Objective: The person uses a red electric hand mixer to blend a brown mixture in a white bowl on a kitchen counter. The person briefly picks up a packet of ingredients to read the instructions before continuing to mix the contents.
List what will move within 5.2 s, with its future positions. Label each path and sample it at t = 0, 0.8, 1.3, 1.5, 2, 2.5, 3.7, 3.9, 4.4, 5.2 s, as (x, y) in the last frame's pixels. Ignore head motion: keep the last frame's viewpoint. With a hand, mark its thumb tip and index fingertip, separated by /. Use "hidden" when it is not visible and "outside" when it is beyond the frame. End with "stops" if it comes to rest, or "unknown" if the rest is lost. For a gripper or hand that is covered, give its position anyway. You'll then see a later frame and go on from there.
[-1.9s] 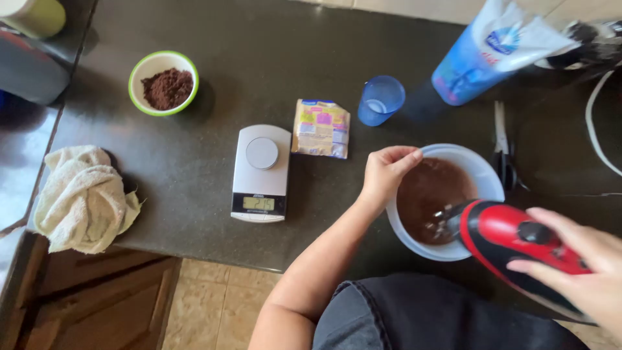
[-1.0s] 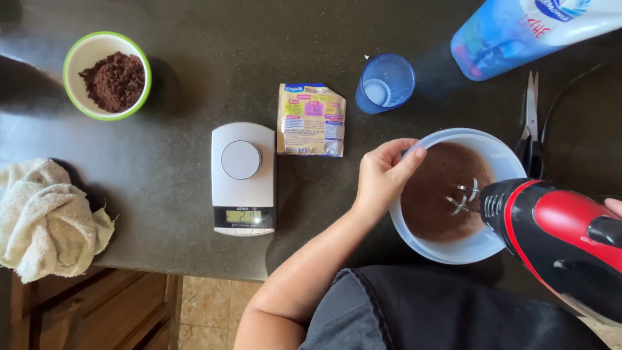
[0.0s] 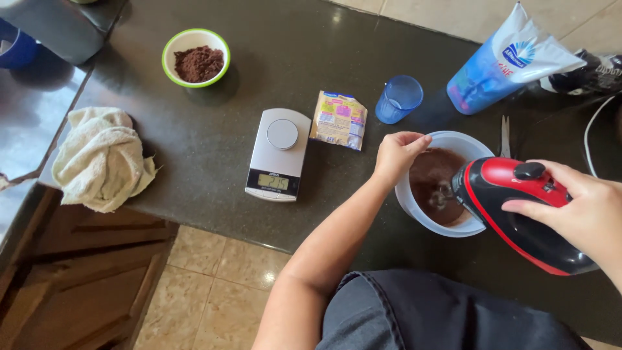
red and black electric hand mixer: (517, 209) (500, 211) (520, 220) (511, 208) (497, 203) (502, 207) (492, 227) (494, 233) stops
white plastic mixing bowl: (447, 184) (449, 195) (449, 194) (450, 194) (450, 195) (448, 192) (450, 196) stops
left hand: (429, 138)/(428, 142) (433, 149)/(430, 152) (432, 147)/(430, 152) (433, 147)/(429, 152) (432, 149)/(430, 152) (465, 133)/(460, 133) (466, 147)/(454, 143) (471, 146)/(451, 144) stops
right hand: (509, 206)/(531, 164) (486, 213)/(512, 172) (508, 216)/(535, 176) (500, 205)/(529, 164) (484, 202)/(513, 162) (500, 206)/(533, 166) (491, 224)/(515, 182) (492, 231)/(516, 188) (495, 235)/(519, 192) (494, 235)/(518, 193)

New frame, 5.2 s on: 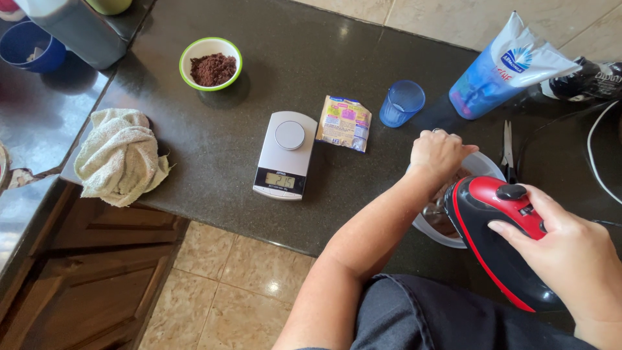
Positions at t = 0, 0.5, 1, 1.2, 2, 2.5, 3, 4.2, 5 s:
red and black electric hand mixer: (498, 231) (498, 232) (495, 231) (495, 231) (497, 233) (498, 232) (499, 227) (508, 216) (497, 201)
right hand: (496, 230)/(519, 189) (496, 229)/(520, 188) (494, 229)/(517, 191) (494, 228)/(515, 189) (496, 229)/(519, 192) (496, 228)/(519, 191) (499, 222)/(522, 185) (506, 208)/(528, 168) (493, 196)/(518, 157)

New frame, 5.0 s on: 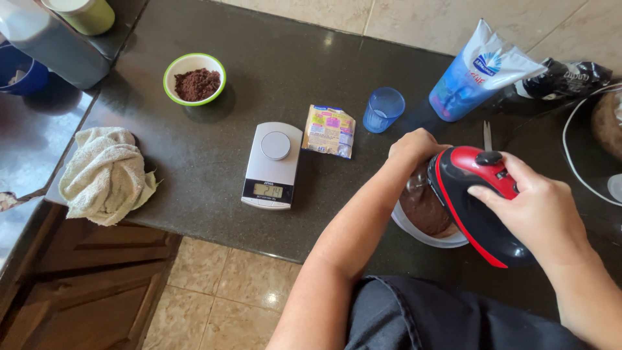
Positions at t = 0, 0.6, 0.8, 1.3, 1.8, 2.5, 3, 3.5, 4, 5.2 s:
red and black electric hand mixer: (478, 199) (481, 222) (502, 232) (485, 204) (506, 220) (484, 209) (483, 204) (486, 199) (481, 203) (481, 209)
right hand: (475, 195)/(495, 156) (483, 219)/(498, 175) (500, 227)/(518, 185) (484, 202)/(505, 159) (504, 214)/(526, 175) (482, 207)/(501, 164) (480, 203)/(503, 159) (484, 197)/(506, 156) (481, 202)/(498, 158) (480, 209)/(500, 164)

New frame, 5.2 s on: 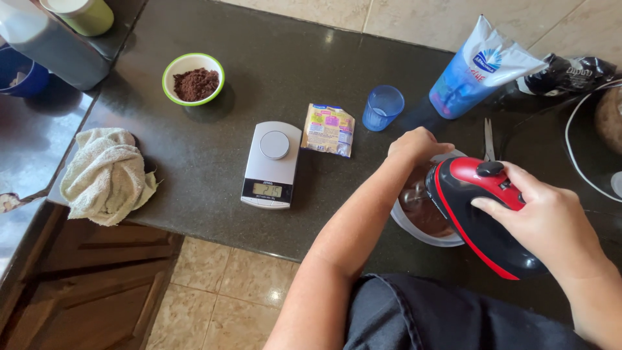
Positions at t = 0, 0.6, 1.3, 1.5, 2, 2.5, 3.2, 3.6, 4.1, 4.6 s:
red and black electric hand mixer: (481, 209) (503, 218) (496, 227) (481, 214) (467, 221) (476, 218) (473, 226) stops
white plastic mixing bowl: (436, 196) (437, 197) (445, 193) (448, 185) (436, 199) (451, 202) (442, 206) (450, 208) (443, 205) (442, 206)
left hand: (454, 147)/(438, 156) (455, 147)/(436, 155) (434, 142)/(423, 150) (409, 163)/(401, 172) (394, 197)/(386, 204) (425, 227)/(422, 235) (401, 205)/(393, 215) (416, 223)/(415, 219) (406, 211)/(398, 216) (400, 202)/(386, 211)
right hand: (480, 209)/(499, 164) (499, 212)/(523, 171) (498, 224)/(513, 180) (482, 215)/(499, 171) (470, 225)/(482, 182) (479, 219)/(500, 176) (474, 230)/(491, 187) stops

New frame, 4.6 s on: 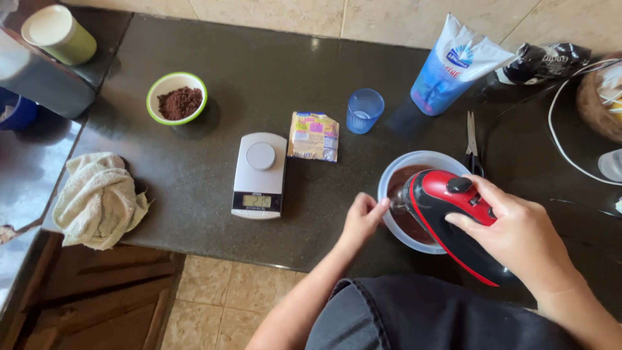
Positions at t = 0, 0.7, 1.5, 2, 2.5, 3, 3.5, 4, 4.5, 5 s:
red and black electric hand mixer: (452, 219) (452, 220) (473, 222) (454, 228) (435, 229) (436, 208) (435, 233) (421, 222) (422, 207) (414, 215)
white plastic mixing bowl: (429, 202) (429, 202) (424, 192) (411, 183) (413, 207) (411, 214) (417, 214) (409, 210) (412, 213) (415, 217)
left hand: (388, 202)/(375, 211) (396, 207)/(382, 213) (389, 194)/(376, 198) (378, 184)/(366, 185) (377, 196)/(368, 197) (379, 210)/(367, 212) (383, 216)/(371, 219) (369, 236)/(369, 224) (376, 240)/(375, 229) (379, 242)/(382, 230)
right hand: (454, 223)/(466, 178) (455, 222)/(467, 177) (476, 226)/(486, 181) (457, 234)/(479, 191) (434, 232)/(459, 192) (435, 204)/(464, 168) (429, 237)/(448, 196) (417, 225)/(436, 182) (417, 211)/(440, 168) (409, 219)/(430, 175)

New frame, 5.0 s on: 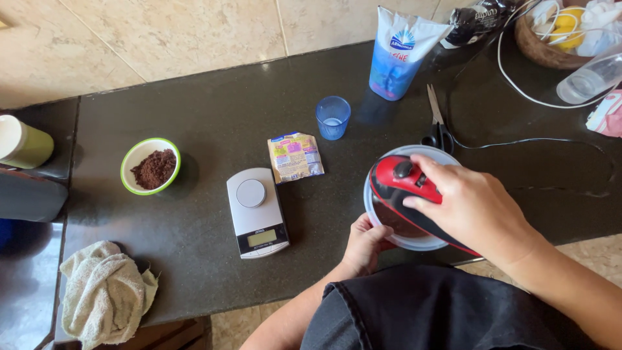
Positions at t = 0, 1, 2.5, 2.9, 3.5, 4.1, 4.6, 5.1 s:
red and black electric hand mixer: (414, 199) (433, 200) (440, 194) (443, 191) (452, 184) (446, 181) (457, 182) (450, 194)
white plastic mixing bowl: (415, 197) (401, 207) (403, 184) stops
left hand: (390, 233)/(389, 221) (364, 206)/(352, 212) (372, 154)/(370, 147) stops
right hand: (411, 205)/(415, 157) (432, 203)/(436, 160) (437, 194)/(449, 155) (440, 191)/(452, 152) (446, 182)/(465, 147) (442, 179)/(457, 144) (451, 181)/(468, 144) (445, 193)/(460, 155)

